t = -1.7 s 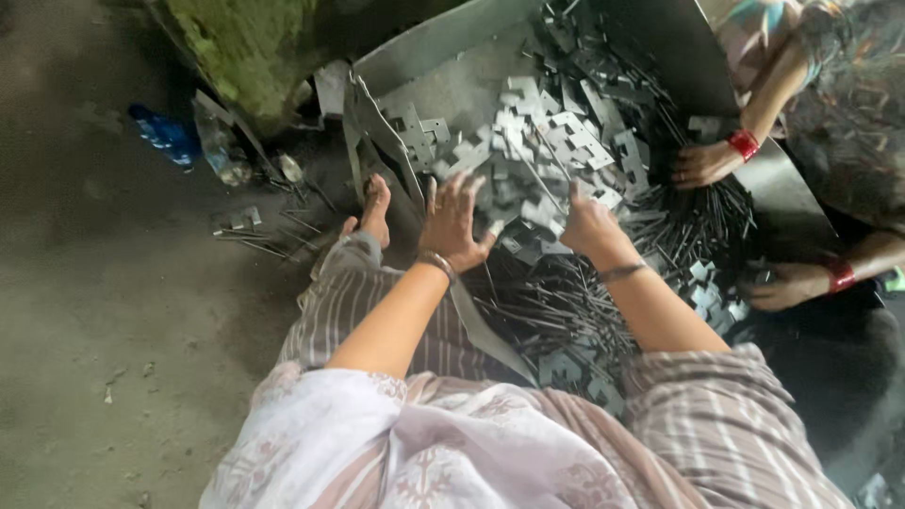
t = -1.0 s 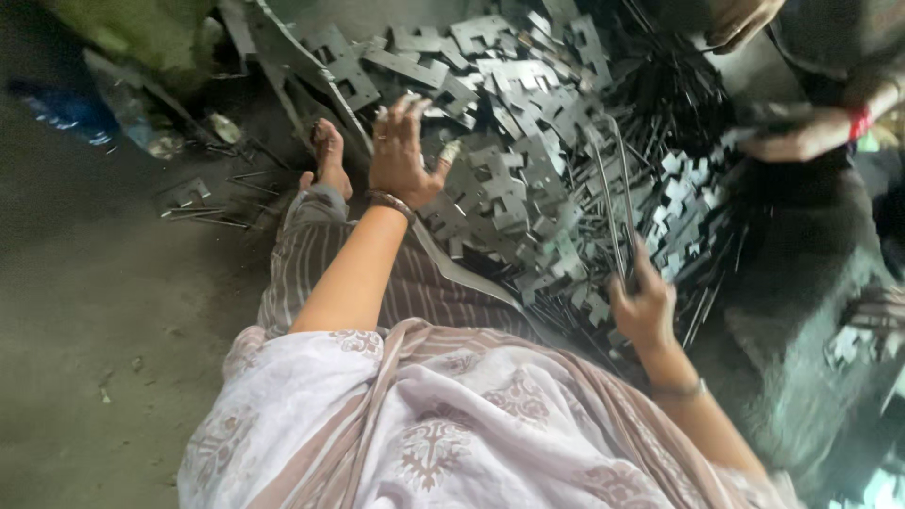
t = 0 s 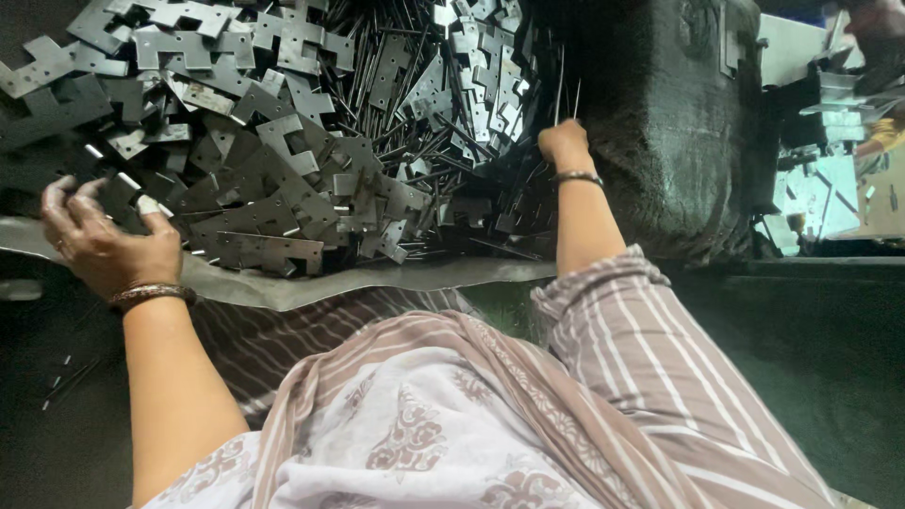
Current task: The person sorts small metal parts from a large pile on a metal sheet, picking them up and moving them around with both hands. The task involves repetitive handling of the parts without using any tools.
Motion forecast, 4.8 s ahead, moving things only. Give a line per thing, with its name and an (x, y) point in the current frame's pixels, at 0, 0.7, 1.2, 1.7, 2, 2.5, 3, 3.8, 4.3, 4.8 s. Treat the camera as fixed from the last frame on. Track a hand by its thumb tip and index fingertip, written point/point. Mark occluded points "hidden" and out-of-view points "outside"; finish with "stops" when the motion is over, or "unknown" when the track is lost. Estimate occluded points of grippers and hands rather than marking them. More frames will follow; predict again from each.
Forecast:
long metal tongs: (568, 96) (547, 144) (466, 236) (408, 217) (510, 157) (517, 140) (535, 127) (578, 94) (533, 127) (474, 74)
left hand: (137, 226)/(108, 203) (143, 230)/(122, 215) (133, 231)/(118, 214) (138, 227)/(129, 214) (134, 229)/(128, 218) (130, 235)/(123, 222) (143, 239)/(135, 229) (125, 244)/(116, 235) (132, 233)/(122, 228) (130, 213)/(121, 215)
right hand: (549, 137)/(562, 135) (561, 197)/(559, 193) (509, 260)/(499, 233) (395, 228)/(389, 219) (513, 160)/(500, 137) (527, 141)/(537, 141) unknown

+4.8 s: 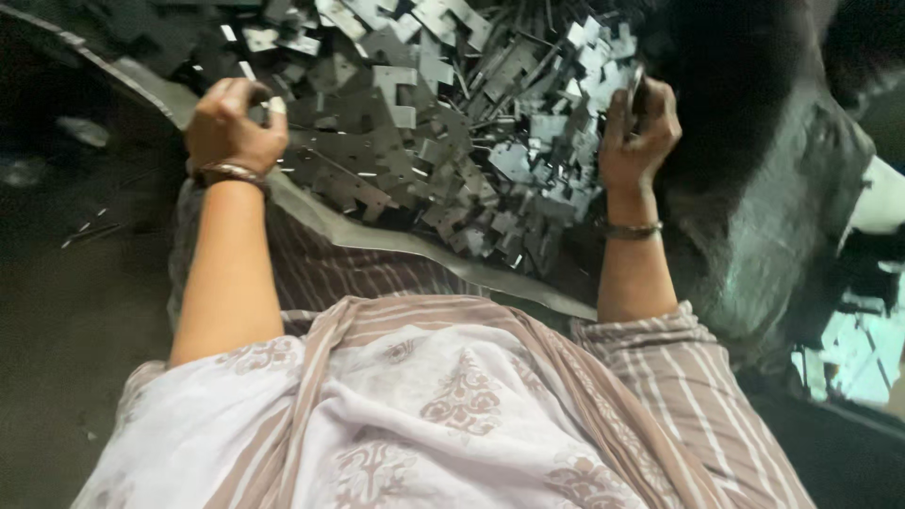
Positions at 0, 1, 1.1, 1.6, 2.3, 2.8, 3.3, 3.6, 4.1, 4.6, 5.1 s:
long metal tongs: (633, 99) outside hidden hidden hidden hidden hidden hidden hidden hidden hidden
notched metal hinge plate: hidden hidden hidden hidden hidden hidden hidden (570, 119) (568, 161) (559, 196) (443, 159)
notched metal hinge plate: hidden hidden hidden hidden hidden hidden hidden hidden (355, 141) (309, 99) (401, 144)
left hand: (274, 105)/(267, 103) (392, 147)/(385, 132) (391, 139)/(385, 124) (381, 101)/(386, 74) (334, 155)/(330, 133) (369, 190)/(372, 136) (379, 189)/(400, 146) (345, 132)/(344, 114) (375, 173)/(367, 136) (351, 122)/(347, 104) (402, 149)/(424, 142)
right hand: (623, 93)/(629, 92) outside (340, 44)/outside (476, 159)/(476, 138) (553, 255)/(557, 254) (507, 205)/(511, 178) (479, 168)/(486, 124) (582, 123)/(577, 110) (556, 184)/(560, 159) (562, 166)/(567, 161) (452, 194)/(461, 131)

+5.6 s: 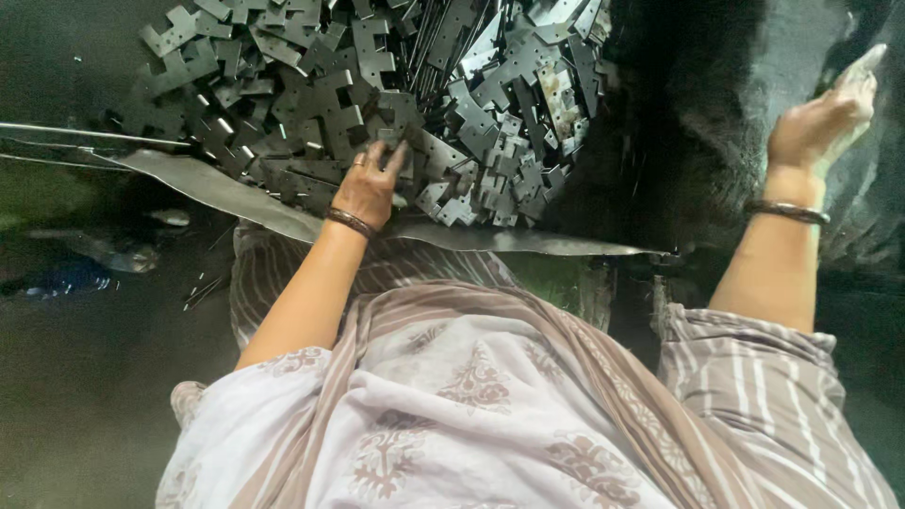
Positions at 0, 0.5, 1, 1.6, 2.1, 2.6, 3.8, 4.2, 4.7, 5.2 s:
notched metal hinge plate: (613, 126) (802, 90) (802, 90) (802, 90) (802, 90) hidden hidden hidden hidden hidden
notched metal hinge plate: hidden hidden hidden (602, 94) (508, 133) (709, 61) (784, 90) (784, 90) (784, 90) hidden
notched metal hinge plate: hidden hidden hidden hidden (409, 153) (697, 69) (768, 58) (768, 58) (768, 58) hidden
notched metal hinge plate: hidden hidden hidden hidden hidden hidden (570, 146) (622, 89) (472, 180) (740, 89)
left hand: (385, 188)/(404, 142) (388, 178)/(411, 151) (298, 125)/(280, 109) (450, 81)/(452, 80) (410, 122)/(431, 114) (421, 153)/(403, 126) (442, 164)/(438, 161) (414, 145)/(412, 135) (433, 131)/(464, 128) (422, 178)/(409, 153)
right hand: (819, 96)/(865, 56) (550, 111)/(537, 59) (565, 105)/(554, 74) (637, 121)/(642, 95) (523, 175)/(528, 126) (704, 121)/(713, 82) (562, 153)/(554, 121) (609, 147)/(611, 94) (511, 181)/(501, 146) (746, 88)/(760, 50)

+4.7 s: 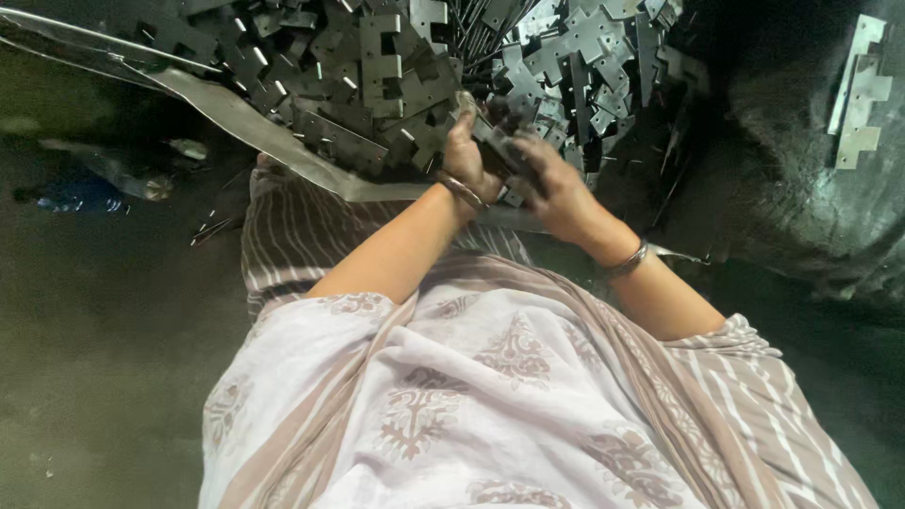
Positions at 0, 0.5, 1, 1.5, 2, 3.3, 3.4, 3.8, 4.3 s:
notched metal hinge plate: (512, 158) (788, 111) (841, 117) (841, 117) (841, 117) hidden hidden hidden hidden
notched metal hinge plate: hidden hidden hidden (542, 129) (639, 72) (518, 49) (522, 57) (539, 181) (872, 119)
notched metal hinge plate: hidden hidden hidden hidden (436, 105) (487, 145) (468, 139) (517, 147) (865, 119)
left hand: (475, 108)/(507, 109) (453, 154)/(445, 128) (433, 91)/(433, 79) (479, 150)/(478, 146) (427, 101)/(418, 91) (506, 163)/(513, 132) (506, 158)/(511, 137) (533, 163)/(518, 147) (411, 159)/(393, 139)
right hand: (546, 168)/(544, 131) (790, 113)/(812, 77) (639, 132)/(625, 104) (565, 185)/(541, 171) (604, 114)/(605, 78) (519, 94)/(516, 59) (522, 104)/(520, 61) (532, 195)/(523, 160) (846, 174)/(902, 121)

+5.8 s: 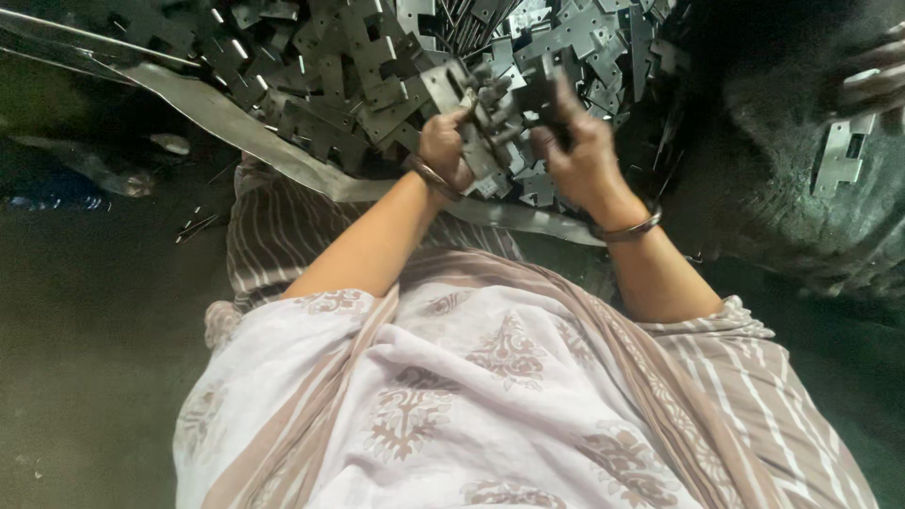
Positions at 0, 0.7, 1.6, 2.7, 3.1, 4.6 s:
notched metal hinge plate: (544, 92) (891, 84) (846, 132) (846, 132) (846, 132) hidden
notched metal hinge plate: (464, 124) (885, 88) hidden hidden hidden hidden
notched metal hinge plate: hidden hidden (557, 93) (599, 128) hidden (884, 173)
left hand: (469, 98)/(486, 89) (419, 156)/(422, 132) (489, 156)/(499, 143) (459, 167)/(455, 152) (449, 170)/(446, 158) (434, 141)/(428, 124)
right hand: (544, 138)/(558, 74) (862, 150)/(898, 100) (594, 92)/(588, 71) (613, 143)/(615, 100) (890, 166)/outside (650, 117)/(648, 112)

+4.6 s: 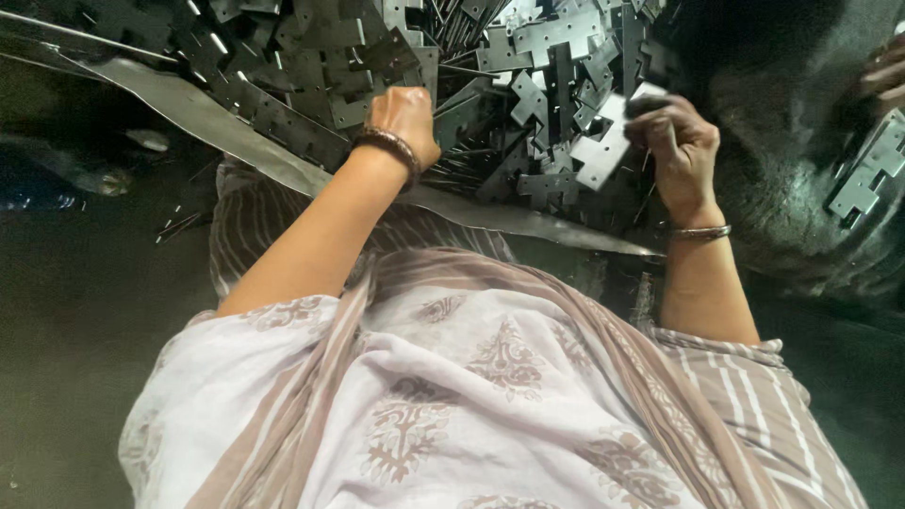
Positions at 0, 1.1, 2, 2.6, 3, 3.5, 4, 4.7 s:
notched metal hinge plate: (615, 137) (832, 174) hidden hidden hidden hidden hidden hidden
notched metal hinge plate: hidden (297, 120) outside (857, 167) (857, 167) (857, 167) (857, 167) hidden
notched metal hinge plate: hidden hidden hidden hidden (567, 113) (639, 141) (591, 104) (837, 67)
notched metal hinge plate: hidden hidden (470, 133) (470, 133) (470, 133) (463, 107) (409, 112) (830, 70)
left hand: (426, 142)/(419, 125) (281, 79)/(308, 74) (320, 164)/(328, 126) (425, 130)/(432, 119) (359, 80)/(363, 44) (490, 144)/(487, 140) (435, 84)/(442, 81) (395, 138)/(391, 96)
right hand: (640, 115)/(638, 110) (488, 94)/(481, 78) (892, 147)/outside (581, 111)/(610, 85) (578, 124)/(577, 115) (692, 117)/(668, 121) (596, 127)/(601, 88) (803, 108)/(846, 63)

